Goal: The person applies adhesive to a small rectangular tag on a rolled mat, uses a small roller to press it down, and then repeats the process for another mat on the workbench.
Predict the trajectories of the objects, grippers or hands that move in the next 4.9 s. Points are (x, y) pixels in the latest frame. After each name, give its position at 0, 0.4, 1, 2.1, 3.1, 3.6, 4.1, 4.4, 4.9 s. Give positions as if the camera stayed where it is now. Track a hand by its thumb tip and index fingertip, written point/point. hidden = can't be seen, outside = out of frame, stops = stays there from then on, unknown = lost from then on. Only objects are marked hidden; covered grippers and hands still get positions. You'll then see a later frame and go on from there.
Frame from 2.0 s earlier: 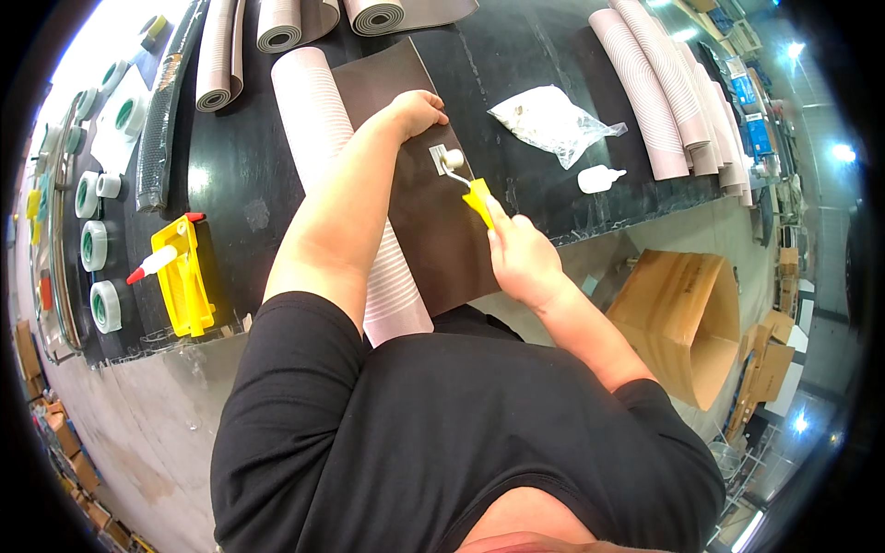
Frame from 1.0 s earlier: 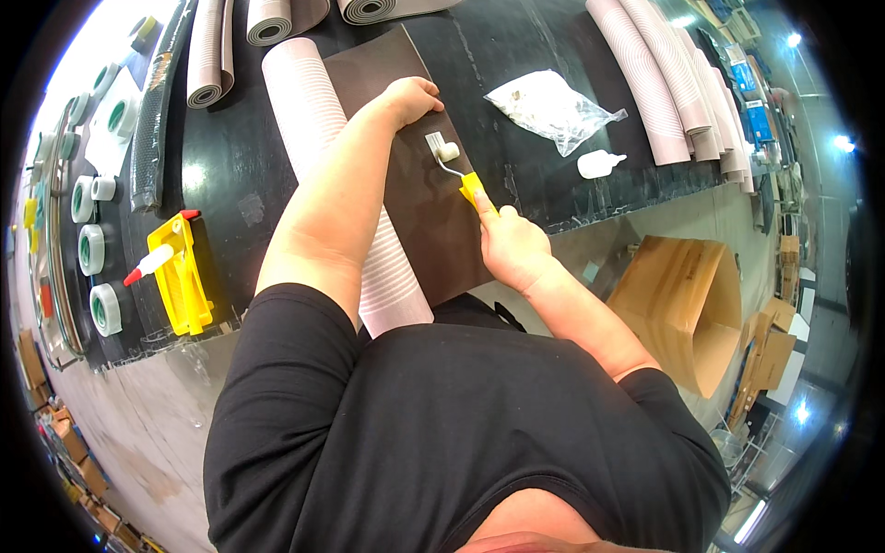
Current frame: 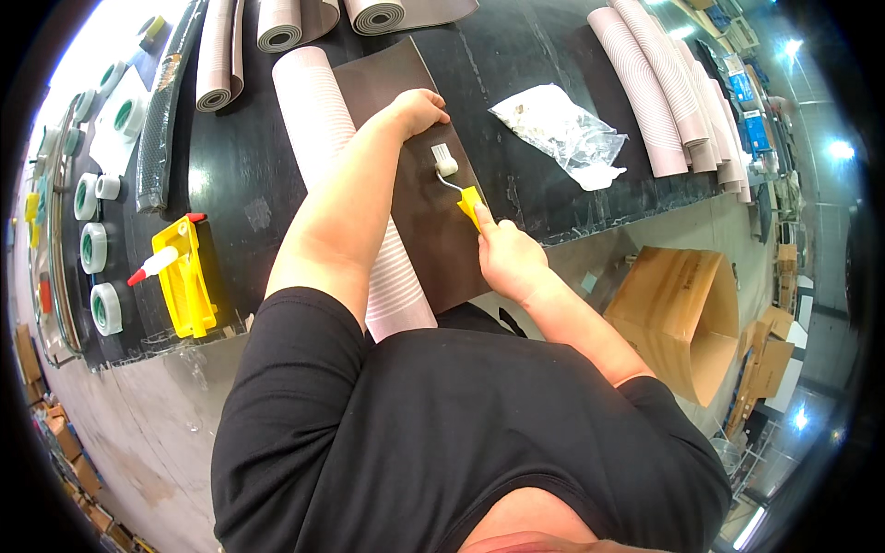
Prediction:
yellow-handled small roller: (467, 199) (477, 196) (463, 182) (480, 195) (464, 163) (472, 199) (543, 198) (526, 192) (531, 199)
pink and brown rolled mat: (398, 194) (398, 194) (398, 194) (398, 194) (398, 194) (398, 194) (398, 194) (377, 191) (365, 186)
left hand: (444, 119)/(445, 109) (444, 118)/(444, 107) (443, 118)/(444, 108) (439, 117)/(445, 109) (439, 116)/(443, 108) (439, 118)/(441, 107) (418, 88)/(416, 78) (345, 195)/(280, 168) (350, 237)/(319, 199)
right hand: (483, 240)/(482, 210) (493, 242)/(489, 209) (479, 220)/(479, 191) (498, 239)/(494, 204) (478, 203)/(476, 175) (488, 237)/(485, 209) (541, 235)/(550, 203) (540, 229)/(558, 203) (468, 250)/(463, 242)

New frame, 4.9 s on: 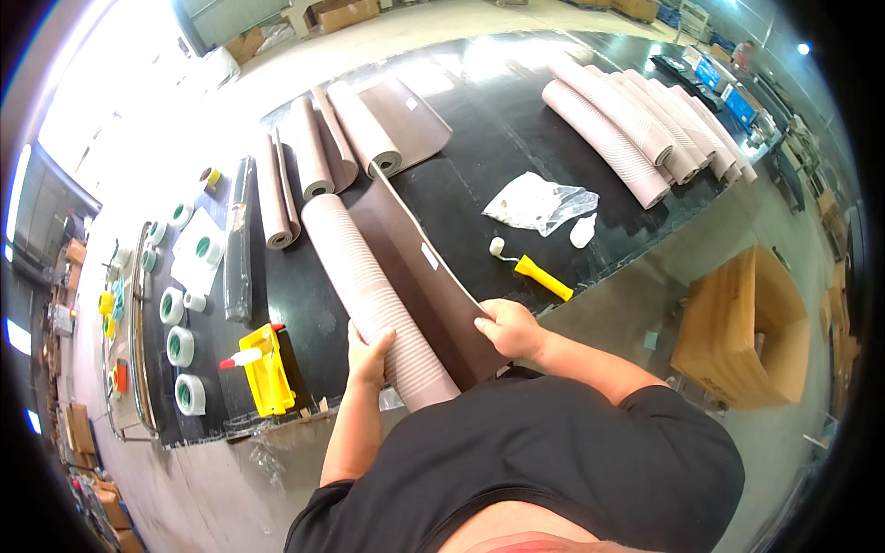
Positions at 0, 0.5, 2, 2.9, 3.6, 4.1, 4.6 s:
pink and brown rolled mat: (394, 288) (478, 68) (477, 98) stops
pink and brown rolled mat: (618, 108) (618, 108) (567, 57) (406, 247) (404, 313) (399, 308) (402, 297)
left hand: (392, 327)/(368, 306) (449, 70)/(438, 73) (494, 139)/(480, 123) (390, 295)/(362, 254) (397, 296)/(394, 279) (409, 304)/(419, 276) (421, 291)/(422, 277)
right hand: (480, 320)/(478, 317) (546, 84)/(547, 84) (603, 92)/(596, 78) (415, 197)/(391, 160) (448, 301)/(445, 277) (527, 256)/(529, 244) (563, 212)/(564, 208)

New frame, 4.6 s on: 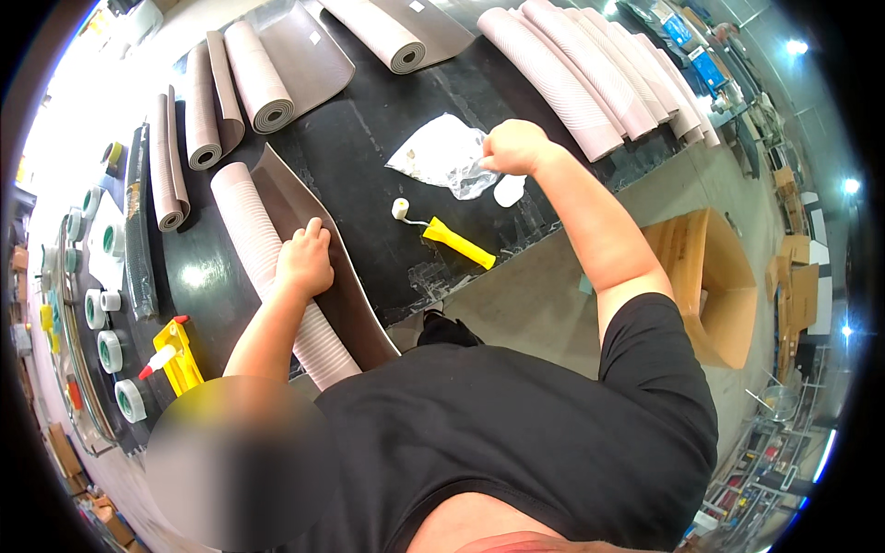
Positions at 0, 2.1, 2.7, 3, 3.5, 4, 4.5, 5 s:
pink and brown rolled mat: (301, 270) (298, 289) (318, 270) (333, 265) (331, 268) (336, 263) (318, 259) (323, 260)
small white glue bottle: (509, 189) (509, 189) (509, 189) (509, 189) (509, 189) (407, 244) (376, 257) (387, 238)
small white rectangular tag: hidden (325, 274) (294, 243) (332, 208) (361, 213) (364, 210) (341, 203) (348, 195)
left hand: (321, 262)/(322, 245) (327, 277)/(331, 258) (290, 245)/(288, 225) (329, 204)/(332, 198) (363, 205)/(366, 210) (368, 208)/(373, 212) (345, 196)/(352, 200) (350, 188)/(357, 194)
right hand: (490, 165)/(491, 160) (339, 269)/(334, 261) (400, 264)/(394, 236) (397, 264)/(388, 235) (502, 205)/(542, 189) (410, 252)/(398, 238) (378, 272)/(371, 251) (392, 253)/(382, 230)

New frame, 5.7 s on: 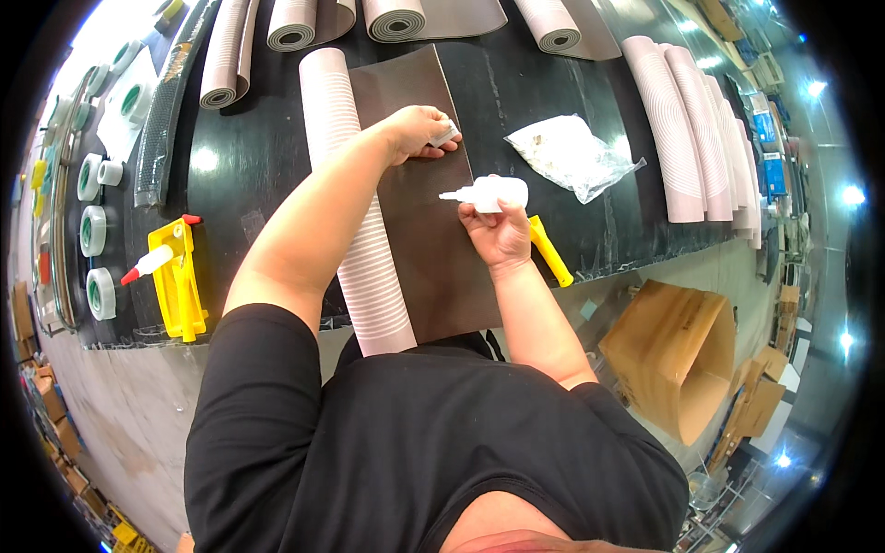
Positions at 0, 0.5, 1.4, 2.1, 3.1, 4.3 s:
small white glue bottle: (494, 194) (512, 176) (492, 188) (495, 184) (488, 179) (492, 185)
right hand: (503, 200)/(493, 178) (516, 177)/(510, 163) (477, 192)/(479, 173) (470, 187)/(473, 179) (466, 189)/(470, 180) (473, 195)/(471, 184)

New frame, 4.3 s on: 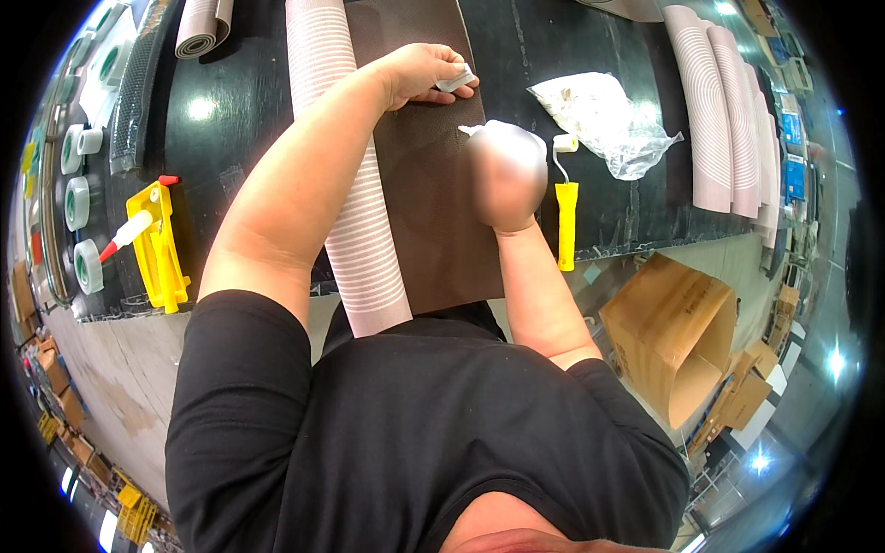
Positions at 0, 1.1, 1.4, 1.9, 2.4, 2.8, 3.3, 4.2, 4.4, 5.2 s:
small white glue bottle: (509, 141) (514, 151) (514, 154) (516, 165) (524, 172) (503, 165) (509, 171) (521, 172) (519, 161) (500, 150)
right hand: (485, 150)/(484, 137) (493, 146)/(493, 137) (493, 150)/(495, 139) (491, 162)/(497, 151) (495, 167)/(497, 155) (477, 167)/(485, 154) (480, 172)/(484, 161) (498, 166)/(497, 159) (493, 158)/(493, 149) (472, 152)/(480, 139)

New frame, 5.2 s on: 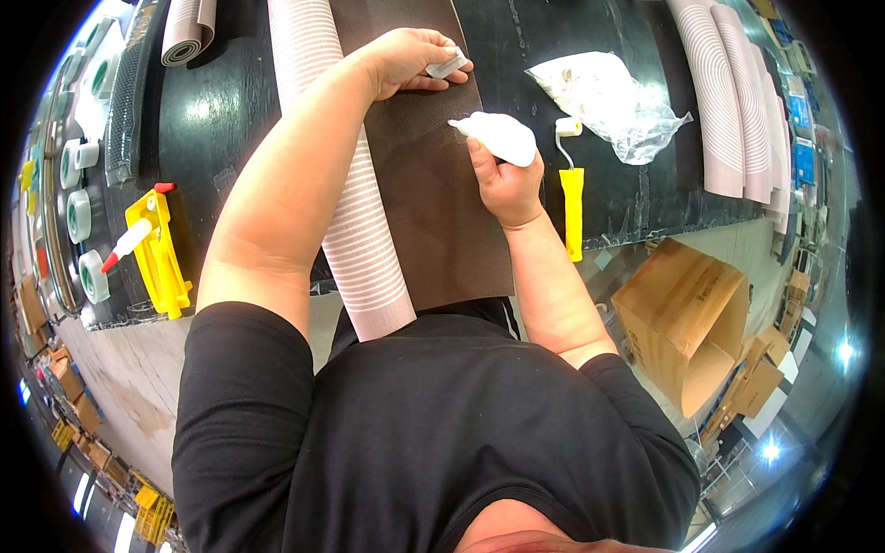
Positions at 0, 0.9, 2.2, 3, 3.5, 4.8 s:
small white glue bottle: (501, 137) (512, 156) (627, 193) (587, 195) (590, 194) (646, 177)
small white rectangular tag: (445, 62) (446, 63) (444, 64) (436, 61) (439, 61) (439, 145)
left hand: (459, 52)/(460, 59) (459, 52)/(460, 59) (454, 53)/(460, 61) (452, 53)/(453, 58) (453, 52)/(453, 59) (415, 129)/(428, 126)
right hand: (470, 141)/(478, 126) (479, 159)/(484, 146) (647, 204)/(620, 160) (620, 198)/(620, 174) (602, 206)/(587, 183) (454, 164)/(454, 145)

